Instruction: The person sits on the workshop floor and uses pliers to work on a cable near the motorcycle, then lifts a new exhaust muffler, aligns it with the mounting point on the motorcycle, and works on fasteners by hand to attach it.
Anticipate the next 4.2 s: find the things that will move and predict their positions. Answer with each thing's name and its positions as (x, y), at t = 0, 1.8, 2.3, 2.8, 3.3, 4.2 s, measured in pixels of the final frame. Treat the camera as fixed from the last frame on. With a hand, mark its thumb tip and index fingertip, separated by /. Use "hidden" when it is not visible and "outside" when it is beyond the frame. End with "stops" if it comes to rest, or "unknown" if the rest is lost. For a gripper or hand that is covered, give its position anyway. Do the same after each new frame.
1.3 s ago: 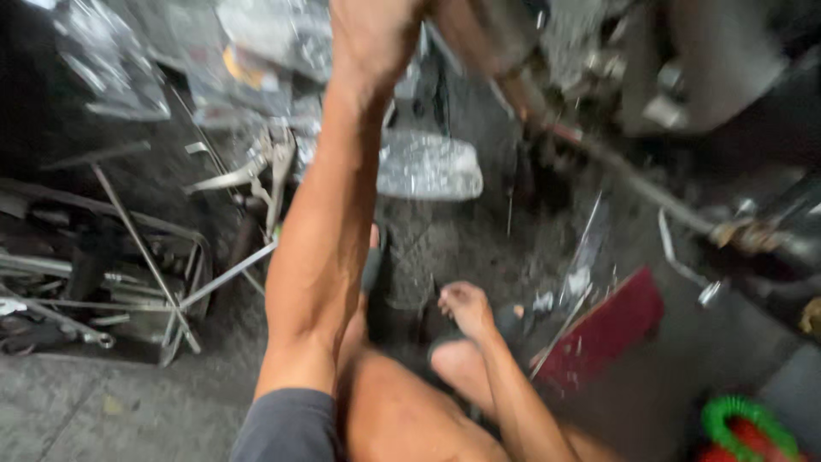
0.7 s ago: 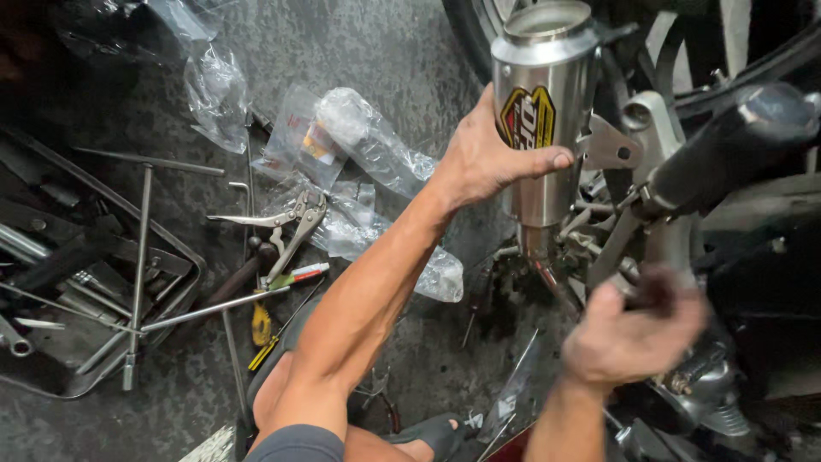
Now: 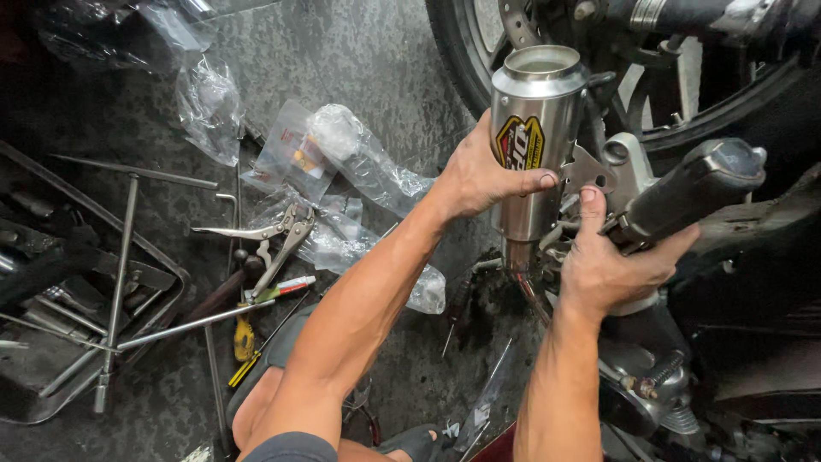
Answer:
stainless exhaust muffler with yellow logo: (536, 148) hidden hidden (471, 192) stops
left hand: (551, 183)/(517, 109) (489, 331)/(462, 273) outside (400, 330)/(389, 290) (370, 360)/(364, 349) (252, 363)/(250, 354)
right hand: (584, 196)/(689, 211) outside outside outside outside outside/(490, 435)

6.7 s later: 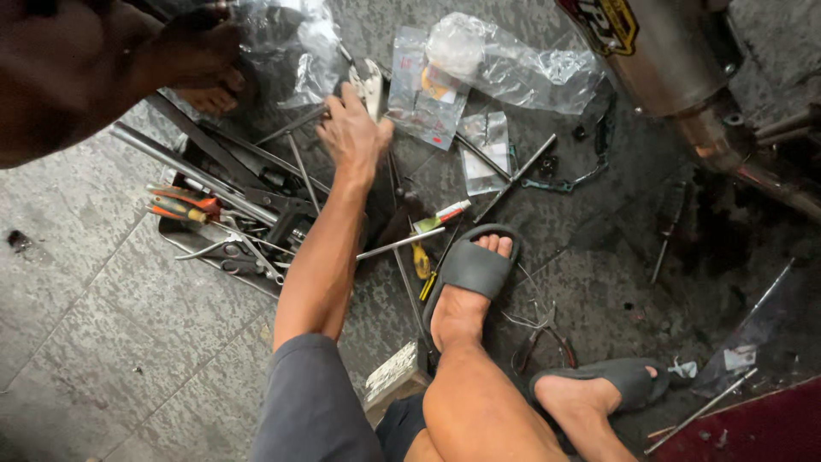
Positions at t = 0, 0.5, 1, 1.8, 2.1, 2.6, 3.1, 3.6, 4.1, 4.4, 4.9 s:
silver locking pliers: (367, 96) (363, 117) (366, 128) (370, 145) stops
small metal exhaust spring: (345, 54) (345, 54) (349, 47) (716, 198) (678, 193) (693, 231) (697, 139) (702, 34) (739, 217) (815, 166) outside
left hand: (392, 113)/(346, 74) (382, 125)/(339, 92) (351, 27)/(344, 27) (681, 197)/(693, 155) (684, 184)/(673, 172) (553, 162)/(553, 165) (482, 174)/(483, 176) (470, 181)/(469, 182) (568, 187)/(564, 186) (605, 197)/(601, 193) (594, 195)/(591, 196)

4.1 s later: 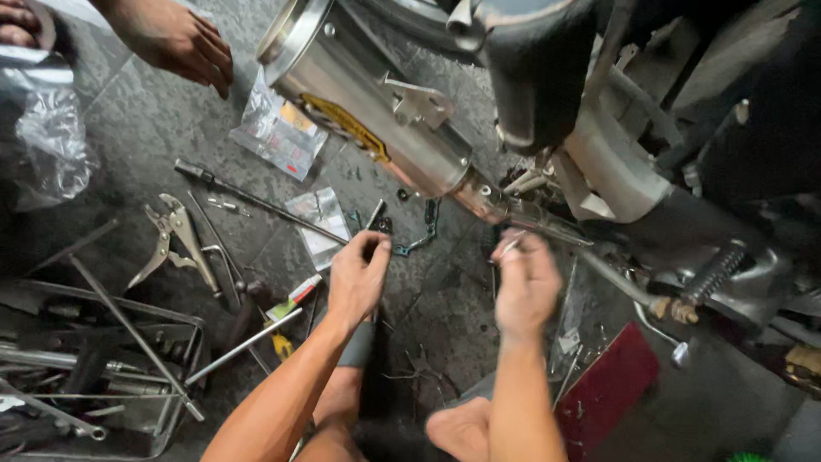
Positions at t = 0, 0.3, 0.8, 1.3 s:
small metal exhaust spring: (509, 244) (537, 201) (541, 196) (543, 186)
left hand: (384, 244)/(383, 242) (415, 247)/(413, 243) (406, 247)/(407, 246) (425, 233)/(425, 226)
right hand: (509, 248)/(509, 234) (540, 208)/(538, 191) (547, 203)/(547, 184) (547, 196)/(544, 170)

